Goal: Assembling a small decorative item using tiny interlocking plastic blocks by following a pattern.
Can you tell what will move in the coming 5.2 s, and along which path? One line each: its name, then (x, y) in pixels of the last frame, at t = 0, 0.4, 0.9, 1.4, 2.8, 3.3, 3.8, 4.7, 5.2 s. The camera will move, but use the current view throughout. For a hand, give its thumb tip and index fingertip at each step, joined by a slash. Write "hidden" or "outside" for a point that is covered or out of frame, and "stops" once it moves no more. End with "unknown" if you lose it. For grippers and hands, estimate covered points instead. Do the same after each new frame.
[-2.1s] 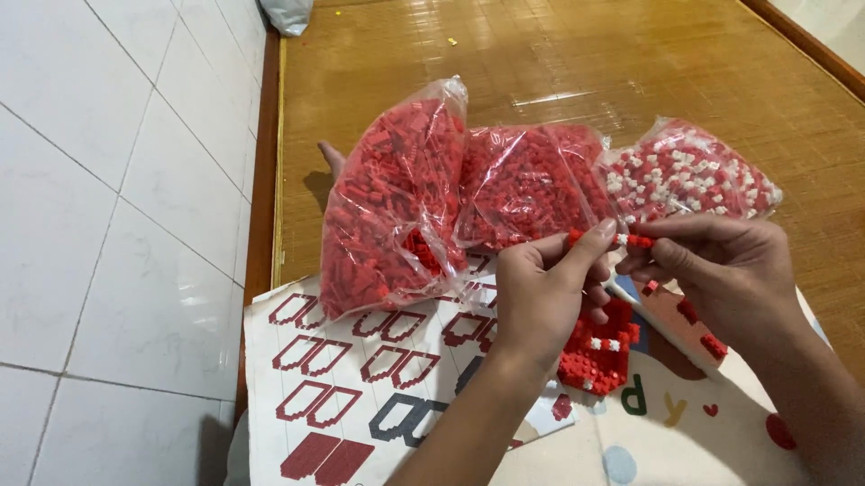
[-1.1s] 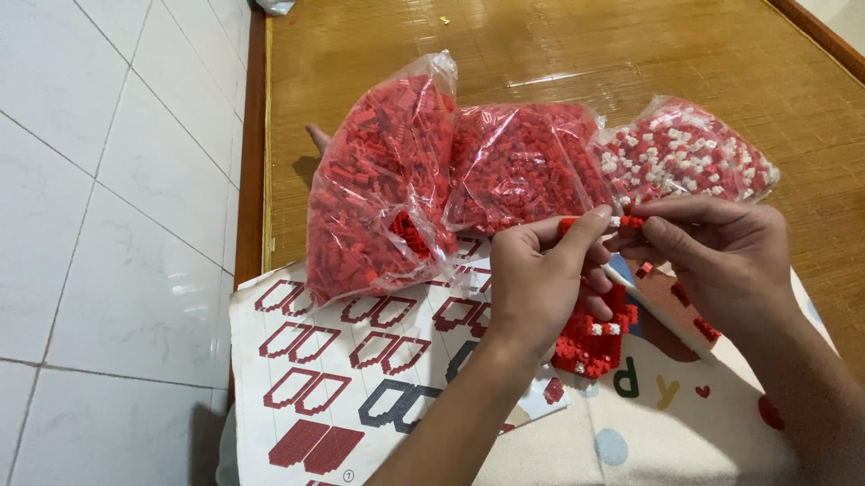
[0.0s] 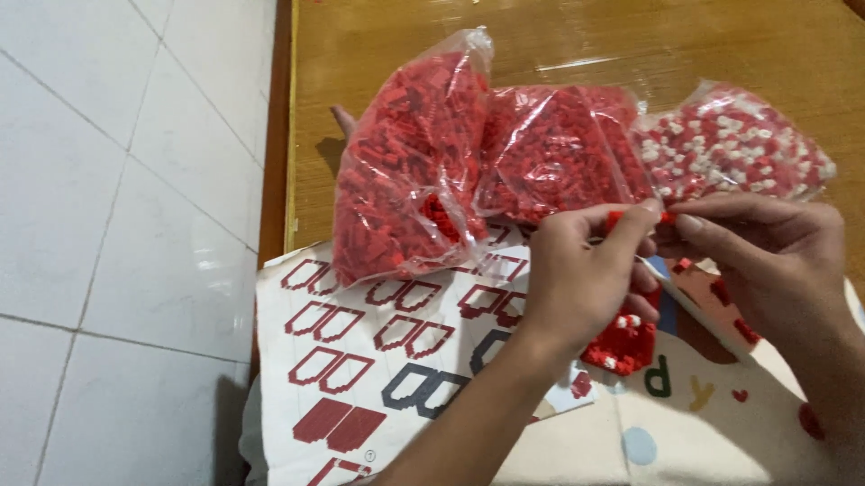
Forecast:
left hand: (657, 202)/(667, 245) (651, 203)/(661, 250) (648, 203)/(658, 259) (649, 201)/(656, 255) (652, 209)/(668, 248) (651, 198)/(669, 241) (646, 205)/(659, 246) (645, 197)/(652, 255) (648, 198)/(658, 247)

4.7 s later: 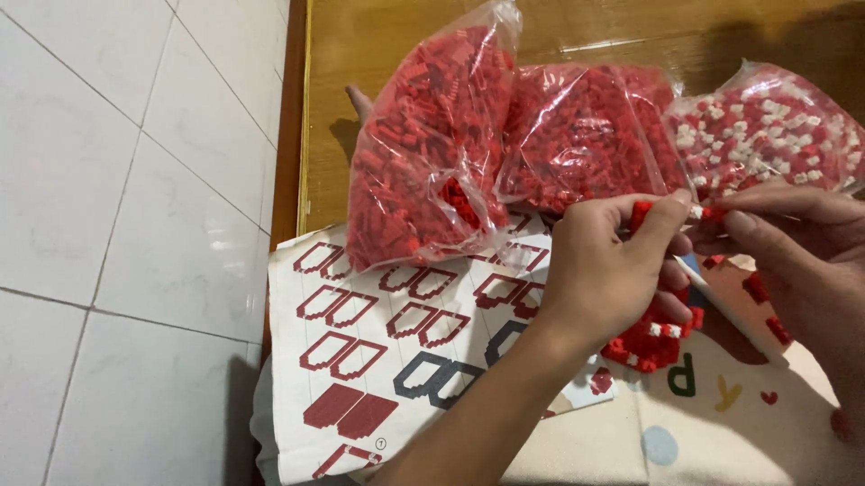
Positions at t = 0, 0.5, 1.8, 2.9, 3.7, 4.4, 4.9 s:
left hand: (691, 191)/(693, 254) (694, 193)/(700, 246) (689, 201)/(697, 245) (685, 205)/(695, 241) (703, 195)/(708, 240) (703, 194)/(711, 241) (710, 197)/(722, 230)
right hand: (731, 220)/(721, 203) (734, 215)/(722, 203) (716, 216)/(706, 209) (713, 219)/(707, 207) (742, 216)/(739, 203) (730, 227)/(728, 204) (735, 219)/(728, 209)

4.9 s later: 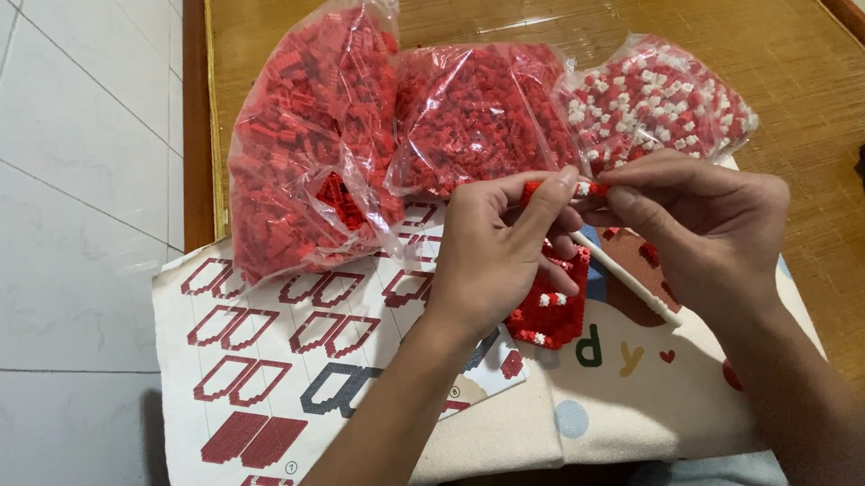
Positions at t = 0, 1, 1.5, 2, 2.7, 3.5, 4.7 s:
red and white block frame: (568, 240) (562, 241) (560, 242) (576, 233) (551, 212) (545, 209) (546, 205)
left hand: (576, 175)/(596, 205) (576, 181)/(595, 195) (577, 181)/(591, 219) (572, 166)/(592, 190) (553, 143)/(560, 173) (545, 138)/(554, 174) (536, 130)/(559, 170)
right hand: (611, 193)/(605, 183) (605, 200)/(605, 184) (599, 203)/(599, 182) (691, 146)/(659, 147) (717, 168)/(704, 199) (704, 240)/(693, 216) unknown

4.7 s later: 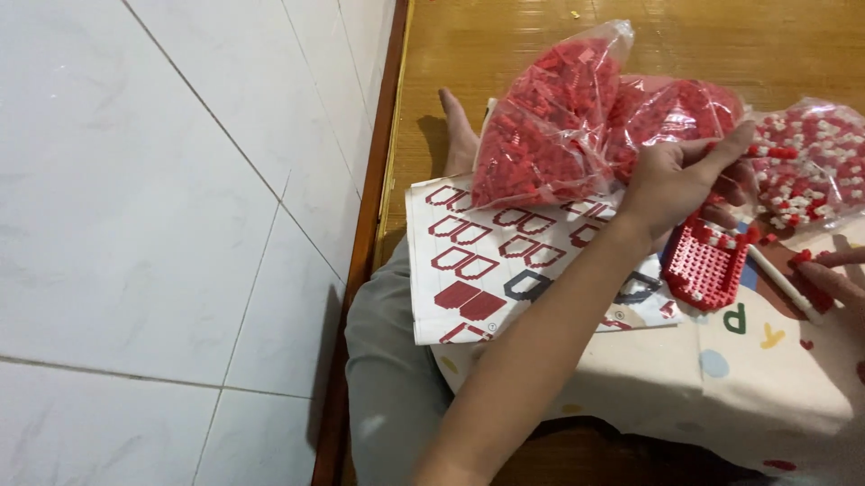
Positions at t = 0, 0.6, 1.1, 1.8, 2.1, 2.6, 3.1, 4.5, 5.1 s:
red and white block frame: (737, 193) (738, 190) (731, 189) (730, 187) (729, 187) (731, 187) (726, 190) (725, 203) (726, 219)
left hand: (751, 134)/(751, 171) (746, 135)/(751, 163) (736, 131)/(737, 172) (731, 129)/(734, 168) (733, 128)/(733, 170) (732, 123)/(732, 170) (728, 128)/(729, 170) (744, 140)/(744, 160) (750, 171)/(753, 180)

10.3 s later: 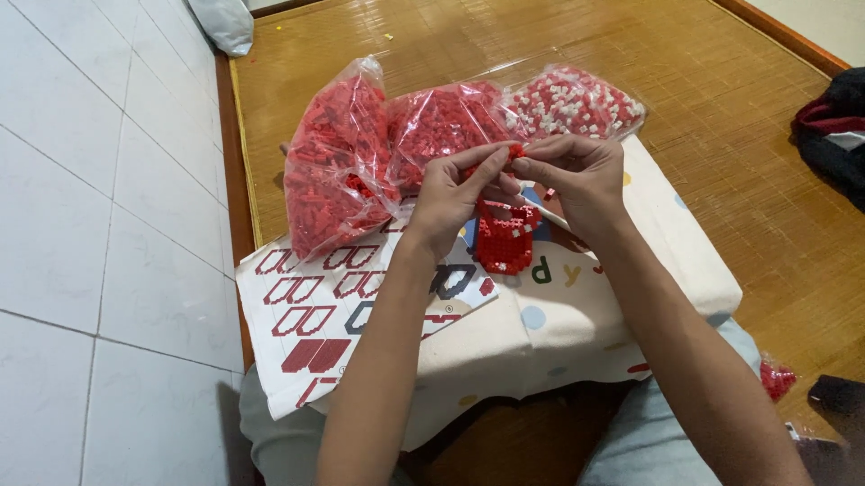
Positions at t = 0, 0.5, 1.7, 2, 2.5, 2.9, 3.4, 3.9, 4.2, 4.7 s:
red and white block frame: (508, 190) (508, 191) (508, 198) (507, 197) (510, 195) (500, 196) (497, 212) (498, 209) (496, 212) (488, 217)
tiny red block: (516, 150) (518, 150) (514, 154) (512, 154) (514, 151) (505, 151) (513, 166) (511, 162) (510, 167) (508, 175)
left hand: (504, 154)/(514, 146) (507, 159)/(516, 147) (504, 161)/(512, 151) (500, 163)/(509, 151) (500, 159)/(511, 148) (493, 153)/(503, 145) (502, 164)/(510, 162) (502, 159)/(511, 161) (505, 164)/(510, 167) (506, 166)/(504, 181)
right hand: (512, 162)/(525, 151) (516, 161)/(527, 149) (514, 164)/(525, 152) (511, 167)/(521, 155) (507, 163)/(519, 149) (507, 161)/(512, 153) (507, 172)/(512, 176) (509, 170)/(509, 175) (510, 173)/(509, 177) (512, 180)/(513, 183)

